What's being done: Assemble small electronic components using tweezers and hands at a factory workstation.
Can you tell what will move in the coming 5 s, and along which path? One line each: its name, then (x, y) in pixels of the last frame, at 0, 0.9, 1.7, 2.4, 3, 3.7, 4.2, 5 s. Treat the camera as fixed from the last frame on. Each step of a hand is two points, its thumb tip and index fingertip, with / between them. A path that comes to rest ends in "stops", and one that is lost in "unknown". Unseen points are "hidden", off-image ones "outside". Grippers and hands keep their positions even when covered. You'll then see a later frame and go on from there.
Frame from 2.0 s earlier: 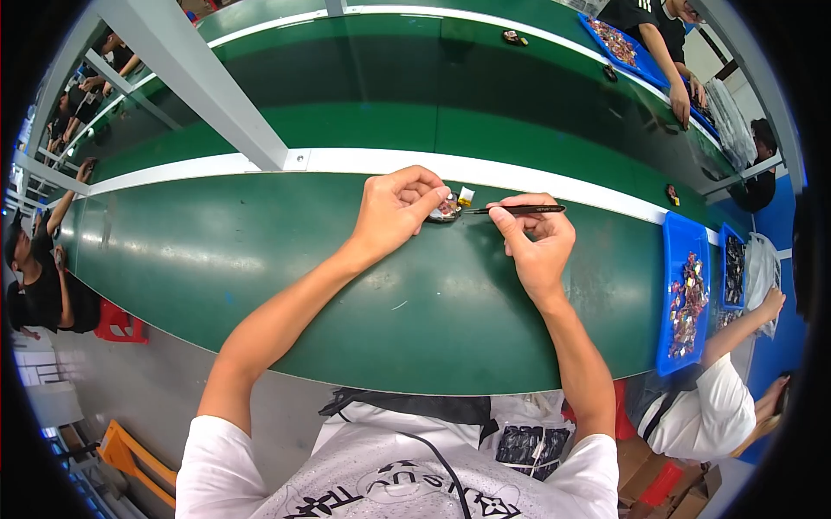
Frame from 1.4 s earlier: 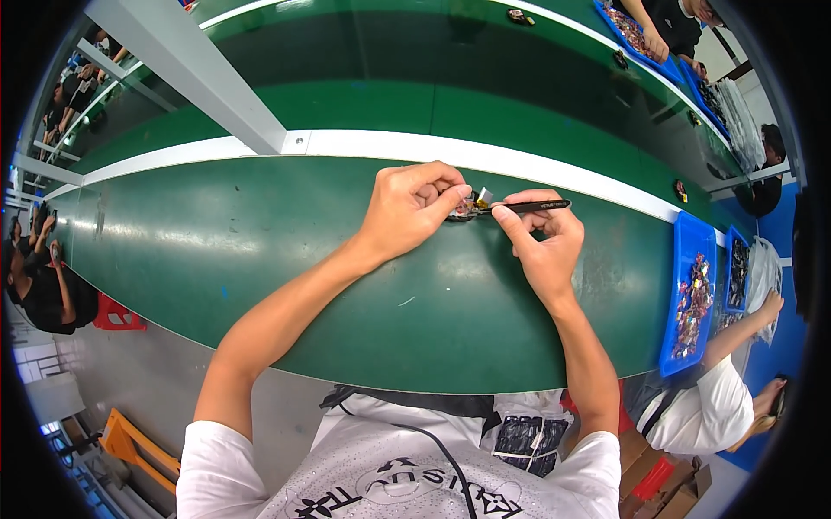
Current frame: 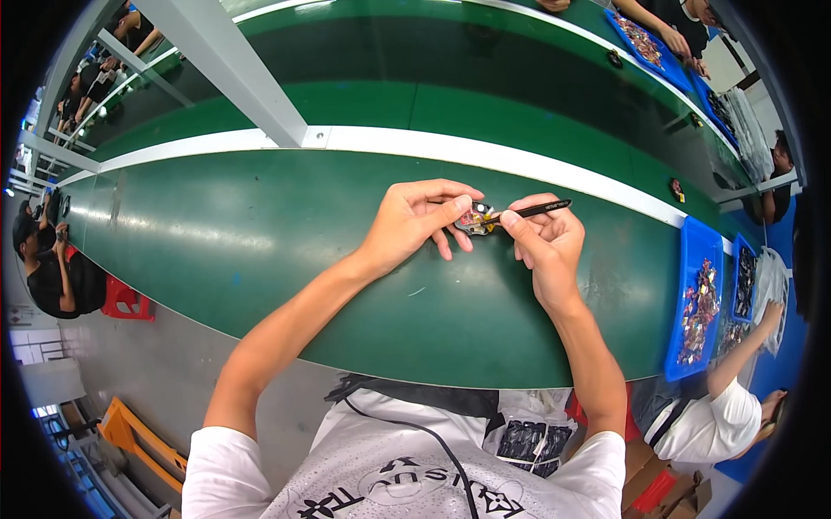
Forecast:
black tweezers: (530, 211) (522, 247) (522, 249) (523, 252) (508, 256) (508, 257) (512, 263) (499, 284)
small black electronic module with wires and battery: (475, 219) (473, 230) (472, 235) (471, 234) (472, 236) (472, 237) (472, 238) (462, 239)
left hand: (467, 200)/(480, 199) (457, 212)/(476, 204) (455, 213)/(475, 209) (451, 211)/(468, 208) (454, 214)/(470, 210) (455, 215)/(470, 211) (456, 219)/(471, 210) (455, 230)/(462, 214)
right hand: (507, 215)/(511, 209) (489, 242)/(501, 235) (486, 246)/(499, 238) (488, 249)/(503, 238) (477, 253)/(493, 242) (476, 253)/(490, 244) (475, 255)/(486, 246) (470, 265)/(467, 256)

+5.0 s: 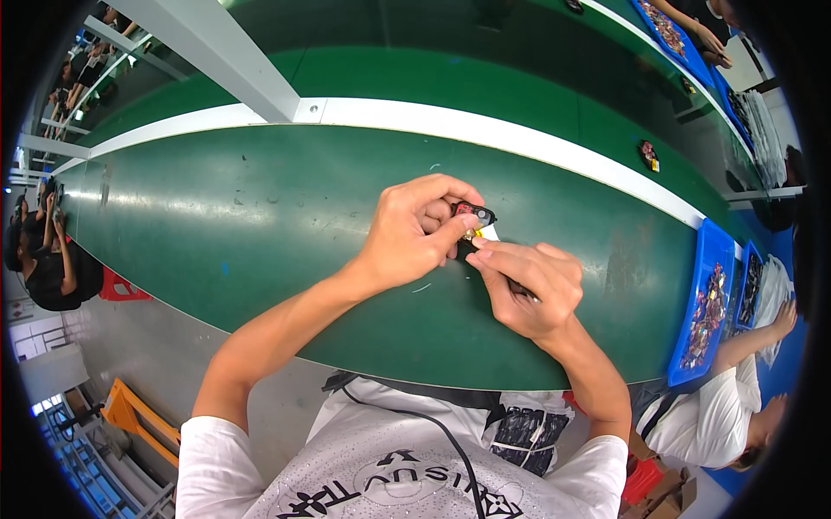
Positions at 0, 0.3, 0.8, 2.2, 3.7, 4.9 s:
black tweezers: (515, 285) (514, 258) (501, 235) (506, 232) (540, 227) (538, 227)
small black electronic module with wires and battery: (474, 226) (457, 203) (367, 58) (323, 59) stops
small black electronic module with wires and battery: (648, 156) (648, 156) (648, 156) (613, 132) (468, 213) (473, 227)
left hand: (470, 220)/(477, 202) (466, 201)/(472, 186) (402, 12)/(373, 13) (594, 108)/(584, 109) (459, 201)/(467, 187) (465, 211)/(475, 206)
right hand: (484, 260)/(483, 254) (481, 244)/(492, 239) (483, 230)/(497, 224) (483, 231)/(499, 226) (510, 229)/(527, 217) (512, 229)/(522, 220)

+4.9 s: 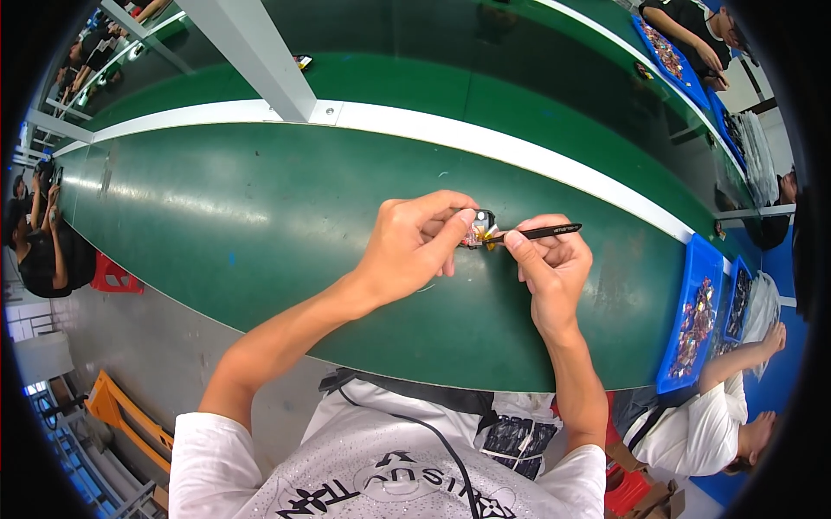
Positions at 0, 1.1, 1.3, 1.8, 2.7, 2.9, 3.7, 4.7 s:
black tweezers: (535, 234) (541, 260) (541, 266) (541, 265) (535, 255) (534, 253) (528, 264) (530, 265)
right hand: (511, 235)/(520, 227) (503, 254)/(520, 249) (501, 256)/(517, 253) (500, 255)/(516, 253) (500, 254)/(515, 247) (501, 252)/(515, 244) (494, 256)/(512, 251) (496, 258)/(517, 250)

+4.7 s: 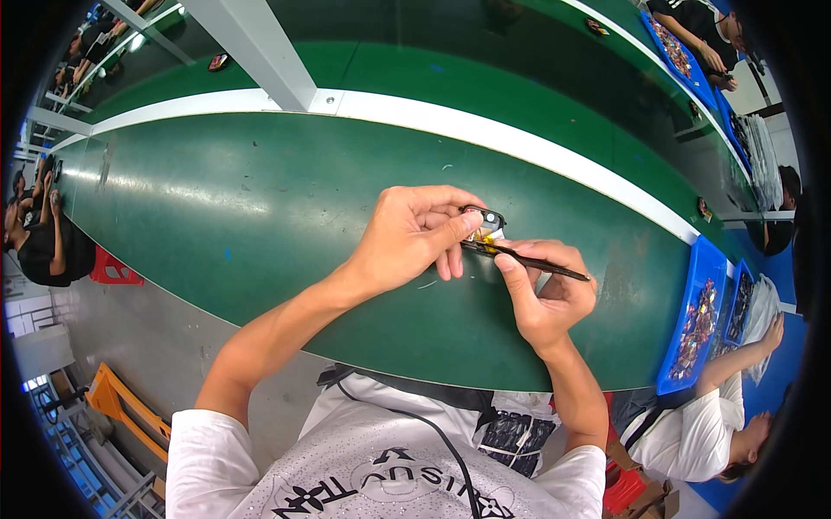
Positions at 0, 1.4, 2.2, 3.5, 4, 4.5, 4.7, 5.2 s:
black tweezers: (535, 263) (530, 273) (532, 281) (512, 277) (510, 272) (508, 271) stops
right hand: (501, 255)/(522, 247) (491, 260)/(507, 255) (489, 263)/(501, 261) (478, 259)/(489, 262) stops

